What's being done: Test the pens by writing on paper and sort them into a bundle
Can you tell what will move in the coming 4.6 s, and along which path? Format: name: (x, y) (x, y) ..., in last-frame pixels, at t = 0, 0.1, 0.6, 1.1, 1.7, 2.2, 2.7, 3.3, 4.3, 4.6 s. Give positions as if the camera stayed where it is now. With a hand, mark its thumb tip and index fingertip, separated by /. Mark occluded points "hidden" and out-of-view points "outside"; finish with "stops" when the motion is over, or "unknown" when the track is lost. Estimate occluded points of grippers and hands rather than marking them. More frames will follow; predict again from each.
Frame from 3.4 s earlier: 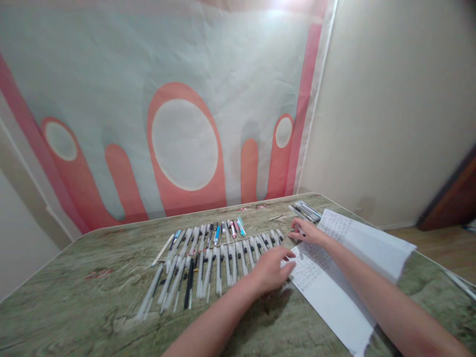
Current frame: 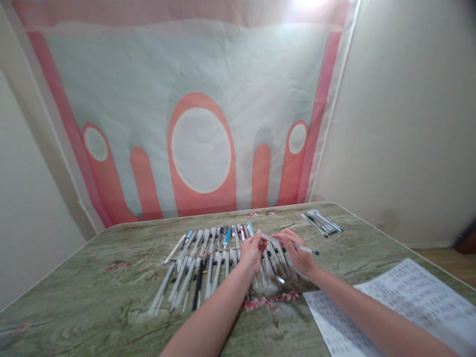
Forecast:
clear pen with black end: (300, 247) (299, 246) (303, 246) (303, 252) (296, 253) (269, 236) (307, 220) (313, 222) stops
translucent pen cap: (266, 237) (267, 237) (276, 239) (278, 242) (274, 238) (252, 227) (297, 213) (306, 215) stops
left hand: (262, 232)/(264, 236) (263, 232)/(265, 237) (272, 236)/(273, 241) (277, 239)/(275, 242) (272, 234)/(268, 234) (255, 227)/(250, 224) (258, 230)/(257, 226) (265, 237)/(263, 232) (269, 242)/(267, 235) (269, 243)/(267, 235)
right hand: (285, 239)/(273, 238) (284, 238)/(273, 238) (288, 238)/(274, 237) (287, 243)/(273, 239) (281, 243)/(272, 235) (280, 244)/(280, 245) (312, 228)/(315, 234) (320, 229)/(324, 230) (291, 256)/(300, 263) (299, 260)/(306, 266)

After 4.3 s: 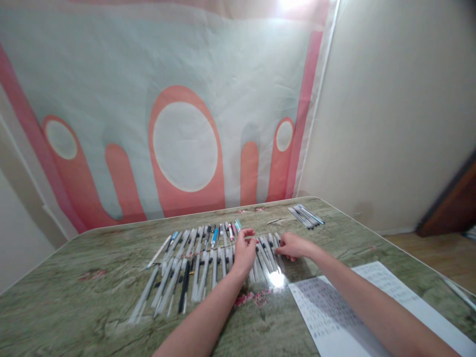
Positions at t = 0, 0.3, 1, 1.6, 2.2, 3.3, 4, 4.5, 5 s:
clear pen barrel: (274, 247) (274, 247) (270, 245) (264, 245) (242, 232) (254, 227) stops
small black pen end plug: (280, 242) (280, 242) (280, 242) (280, 242) (280, 242) (280, 242) (282, 242) (277, 236) (271, 225)
thin pen refill: (280, 255) (280, 255) (273, 247) (269, 248) (268, 244) (269, 222) hidden hidden hidden
left hand: (255, 239)/(253, 232) (256, 240)/(254, 233) (266, 239)/(264, 237) (264, 236)/(263, 238) (230, 226)/(231, 227) (245, 230)/(248, 232) stops
right hand: (277, 251)/(285, 257) (284, 254)/(291, 260) (278, 248)/(283, 252) (274, 257)/(278, 260) (287, 252)/(281, 252) (284, 213)/(275, 218) (285, 241)/(285, 241) (281, 237)/(276, 237) (274, 228)/(273, 224)

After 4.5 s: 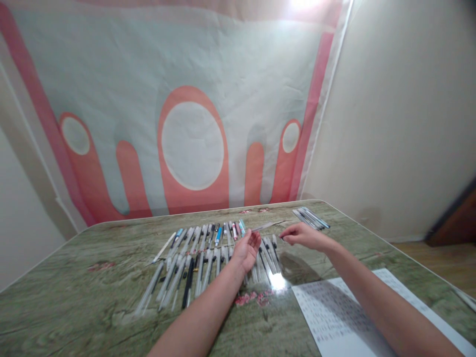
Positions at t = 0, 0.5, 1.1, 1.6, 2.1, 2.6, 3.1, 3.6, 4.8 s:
sheet of paper with handwriting: (364, 317) (364, 317) (364, 317) (364, 317) (364, 317) (364, 317) (364, 317) (364, 317) (380, 321)
clear pen barrel: (260, 227) (262, 228) (262, 228) (262, 228) (262, 229) (262, 229) (262, 230) (264, 231) (302, 217)
small black pen end plug: (282, 237) (277, 225) (276, 225) (278, 226) (279, 227) (278, 227) (278, 228) (280, 230) (315, 219)
left hand: (250, 231)/(252, 232) (252, 232)/(254, 233) (252, 231)/(253, 232) (252, 229)/(252, 230) (252, 228)/(253, 230) (252, 230)/(253, 230) (253, 230)/(254, 231) (253, 230)/(254, 231) outside/(336, 318)
right hand: (286, 238)/(280, 238) (280, 228)/(278, 224) (279, 227)/(278, 225) (279, 229)/(279, 231) (279, 227)/(279, 232) (279, 229)/(279, 232) (279, 229)/(280, 234) (280, 227)/(282, 239) (292, 216)/(287, 214)

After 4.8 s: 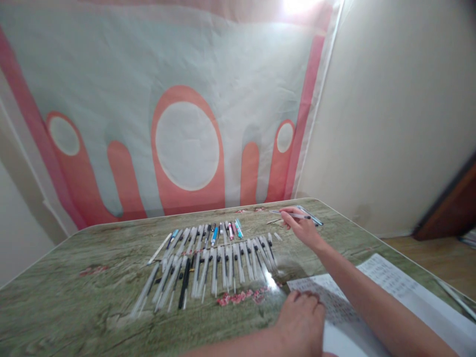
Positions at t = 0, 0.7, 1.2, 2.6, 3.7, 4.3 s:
sheet of paper with handwriting: (368, 312) (345, 285) (352, 283) stops
clear pen barrel: (295, 215) (340, 239) (351, 252) (351, 257) (353, 249) (291, 235)
small black pen end plug: (308, 217) (356, 234) (367, 245) (365, 247) (370, 242) (300, 242)
left hand: outside/(328, 311) (325, 308)/(307, 271) (320, 305)/(314, 284) (318, 304)/(316, 285) (318, 304)/(316, 288) (324, 316)/(321, 298)
right hand: (285, 214)/(281, 212) (322, 243)/(323, 245) (335, 258)/(339, 263) (335, 262)/(340, 266) (335, 253)/(339, 258) (282, 234)/(280, 230)

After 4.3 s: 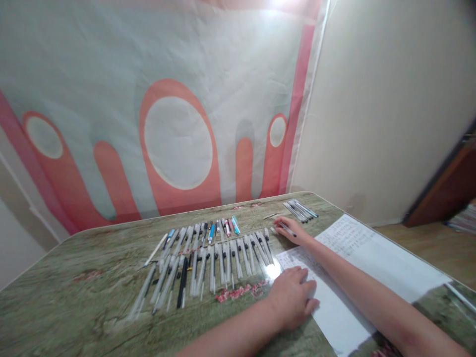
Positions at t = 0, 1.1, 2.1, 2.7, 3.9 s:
translucent pen cap: (274, 230) (265, 237) stops
small black pen end plug: (295, 235) (295, 244) (297, 243) (303, 220) (302, 218)
left hand: (319, 305)/(316, 288) (267, 239)/(270, 239) (266, 237)/(267, 239) (263, 233)/(264, 238) (266, 236)/(266, 240)
right hand: (278, 228)/(276, 225) (269, 235)/(267, 229) (270, 233)/(266, 226) (274, 226)/(272, 229) (274, 228)/(274, 232)

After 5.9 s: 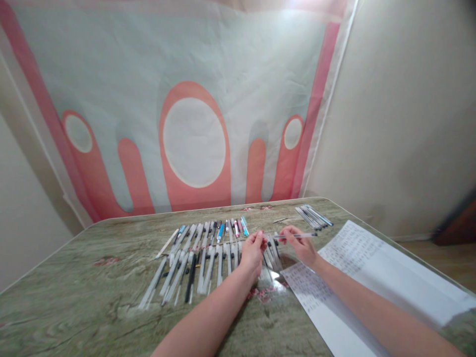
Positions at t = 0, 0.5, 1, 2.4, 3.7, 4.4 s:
clear pen barrel: (296, 236) (293, 244) (269, 239) (281, 219) (305, 219) (305, 219)
translucent pen cap: (266, 238) (268, 238) (253, 233) (269, 213) (297, 211) (297, 211)
small black pen end plug: (315, 234) (311, 247) hidden hidden hidden hidden
left hand: (263, 232)/(264, 232) (271, 235)/(267, 231) (259, 230)/(252, 224) (261, 232)/(243, 222) (277, 254)/(277, 251) (282, 260)/(279, 258)
right hand: (286, 232)/(282, 236) (281, 242)/(272, 238) (280, 244)/(274, 240) (294, 227)/(294, 230) (281, 246)/(285, 249) (279, 253)/(284, 254)

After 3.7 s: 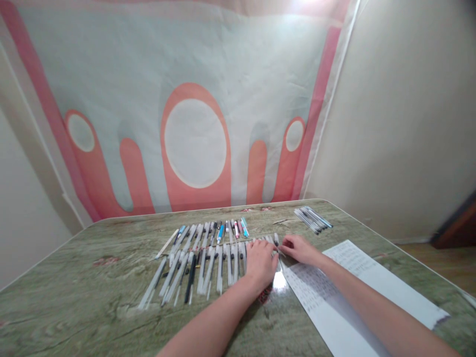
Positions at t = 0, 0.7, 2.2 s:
left hand: (277, 255)/(277, 252) (282, 261)/(279, 259) (279, 271)/(274, 255)
right hand: (281, 248)/(285, 250) (280, 254)/(284, 255) (284, 256)/(288, 260)

